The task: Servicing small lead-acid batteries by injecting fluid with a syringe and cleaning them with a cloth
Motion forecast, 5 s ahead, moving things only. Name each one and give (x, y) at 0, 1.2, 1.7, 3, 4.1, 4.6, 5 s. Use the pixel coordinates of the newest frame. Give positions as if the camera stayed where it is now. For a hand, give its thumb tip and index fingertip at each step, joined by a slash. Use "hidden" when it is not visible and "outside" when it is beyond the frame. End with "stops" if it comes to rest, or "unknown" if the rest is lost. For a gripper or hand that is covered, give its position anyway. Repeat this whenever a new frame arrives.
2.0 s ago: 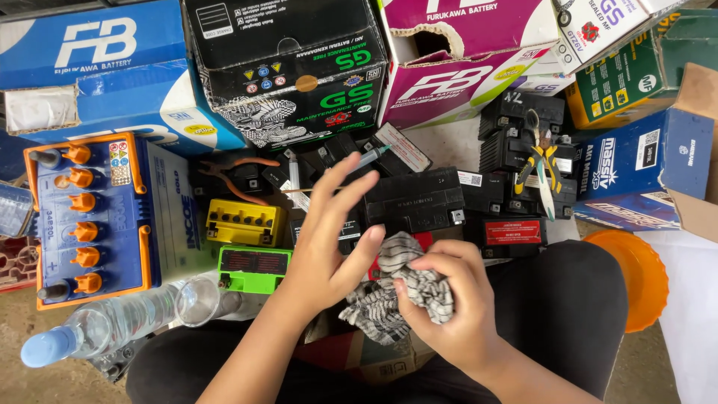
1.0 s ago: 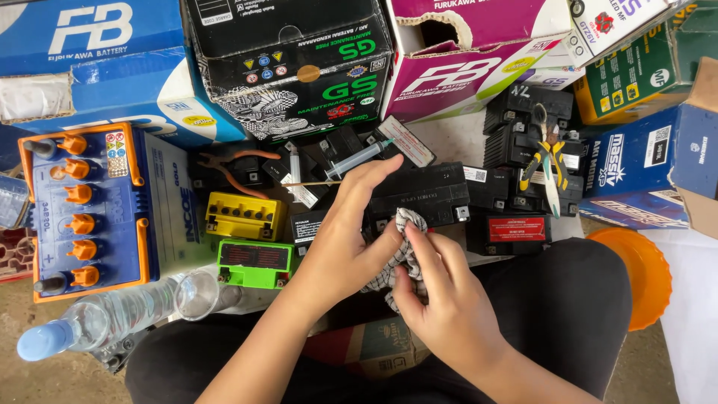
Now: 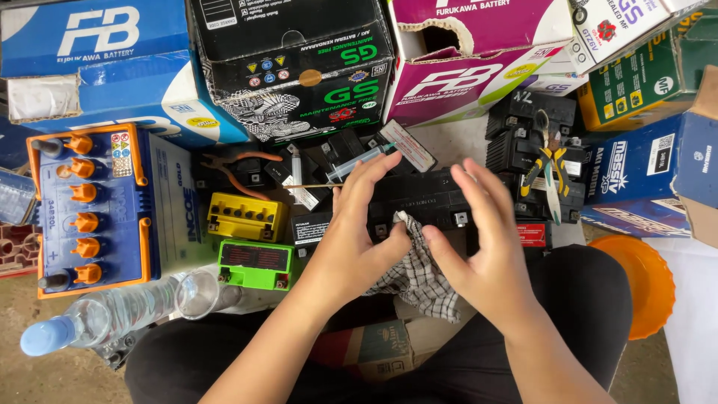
checkered cloth: (417, 269) (410, 270) (416, 264) (387, 264) (419, 216) (421, 214) (446, 216)
left hand: (398, 233)/(400, 160) (391, 247)/(405, 228) (397, 243)/(405, 224) (360, 254)/(366, 223) (395, 201)/(388, 164) (395, 198)/(394, 178) (394, 199)/(393, 176)
right hand: (431, 228)/(457, 171) (433, 228)/(449, 174) (433, 226)/(448, 175) (432, 231)/(436, 207) (414, 195)/(410, 158) (422, 187)/(414, 159) (459, 176)/(457, 154)

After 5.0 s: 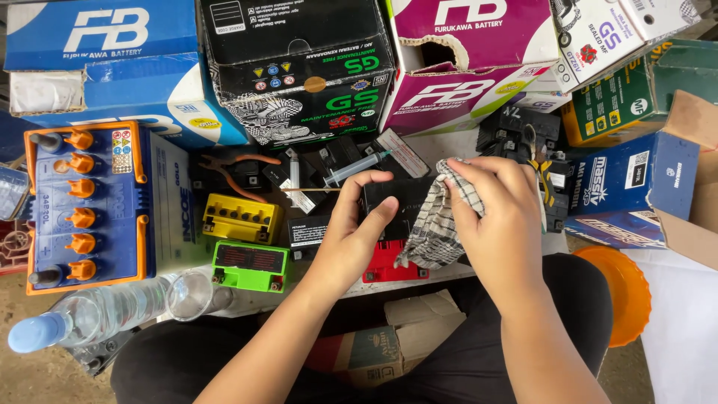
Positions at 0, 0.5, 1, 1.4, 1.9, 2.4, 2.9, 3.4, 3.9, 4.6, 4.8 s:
checkered cloth: (440, 219) (439, 222) (421, 219) (455, 326) (402, 278) (415, 228) (410, 226) (402, 220) (420, 230) (445, 256) (447, 256)
left hand: (391, 202)/(390, 180) (381, 208)/(390, 175) (379, 206)/(389, 171) (380, 209)/(390, 181) (382, 208)/(391, 180) (375, 208)/(389, 176) (372, 209)/(384, 176) (376, 212)/(376, 172) (377, 213)/(374, 170) (374, 213)/(381, 182) (374, 213)/(383, 183)
right hand: (453, 182)/(452, 160) (451, 179)/(450, 161) (419, 230)/(398, 221) (449, 294)/(434, 281) (411, 268)/(385, 247) (419, 213)/(414, 193) (414, 213)/(406, 198) (404, 216)/(384, 197) (442, 226)/(418, 203) (463, 187)/(458, 171) (441, 195)/(437, 173)

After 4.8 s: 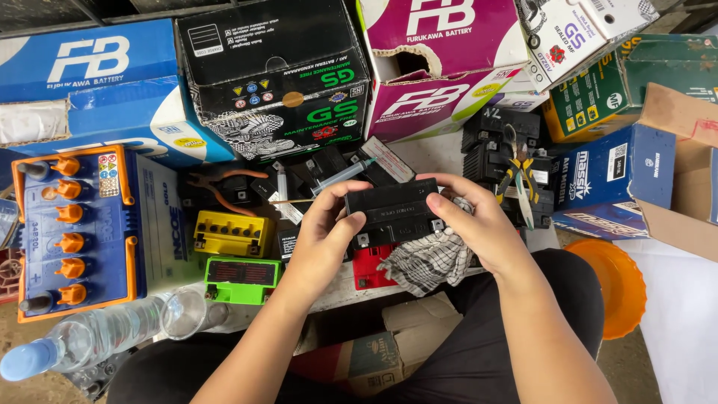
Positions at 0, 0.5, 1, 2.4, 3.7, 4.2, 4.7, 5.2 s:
left hand: (359, 218)/(366, 188) (360, 218)/(366, 187) (359, 215)/(366, 185) (349, 215)/(363, 183) (365, 221)/(369, 186) (362, 221)/(362, 191) (361, 229)/(357, 210) (348, 227)/(347, 201)
right hand: (422, 197)/(418, 175) (424, 199)/(417, 176) (422, 195)/(417, 174) (424, 204)/(418, 178) (442, 196)/(418, 176) (443, 198)/(433, 165) (432, 209)/(440, 191) (445, 213)/(447, 201)

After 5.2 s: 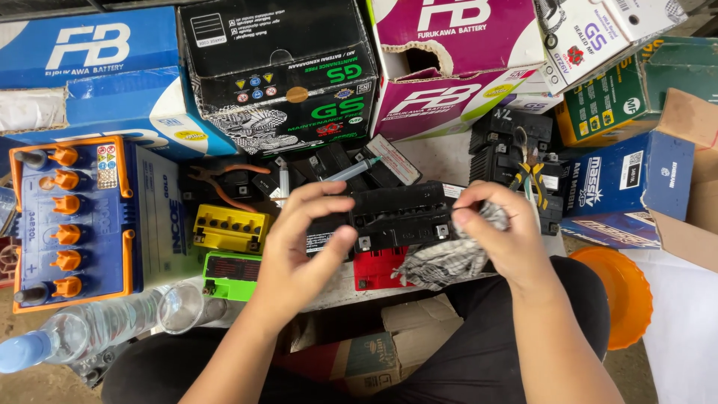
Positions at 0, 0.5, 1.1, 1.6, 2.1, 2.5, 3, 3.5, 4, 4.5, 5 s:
checkered cloth: (447, 256) (452, 253) (448, 271) (463, 256) (453, 257) (450, 265) (471, 268) (470, 267) (466, 262) (463, 259) (462, 257)
black battery cover strip: (404, 202) (407, 198) (398, 229) (411, 196) (411, 209) (383, 212) (438, 218) (436, 229) (433, 227) (421, 232) (413, 227)
left hand: (350, 230)/(350, 203) (341, 221)/(340, 201) (390, 232)/(387, 231) (393, 210)/(407, 182) (400, 213)/(411, 200) (363, 207)/(360, 210) (319, 224)/(336, 204) (323, 225)/(339, 215) (322, 224)/(341, 216) (360, 231)/(348, 186) (365, 220)/(360, 188)
right hand: (451, 217)/(453, 205) (476, 202)/(478, 199) (429, 260)/(439, 254) (469, 197)/(462, 196) (449, 216)/(447, 201) (424, 276)/(427, 234) (477, 228)/(482, 239) (473, 235)/(478, 245) (471, 230)/(475, 241) (460, 231)/(466, 240) (460, 228)/(469, 234)

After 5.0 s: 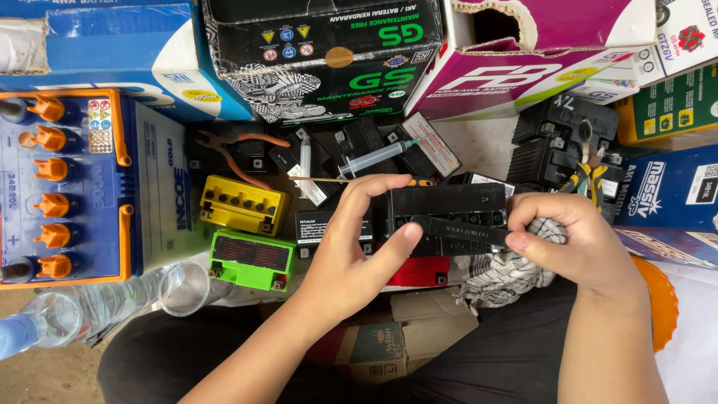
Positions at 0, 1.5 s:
checkered cloth: (507, 269) (507, 250)
left hand: (411, 226)/(407, 184) (401, 217)/(395, 164)
right hand: (509, 236)/(517, 244) (495, 213)/(520, 207)

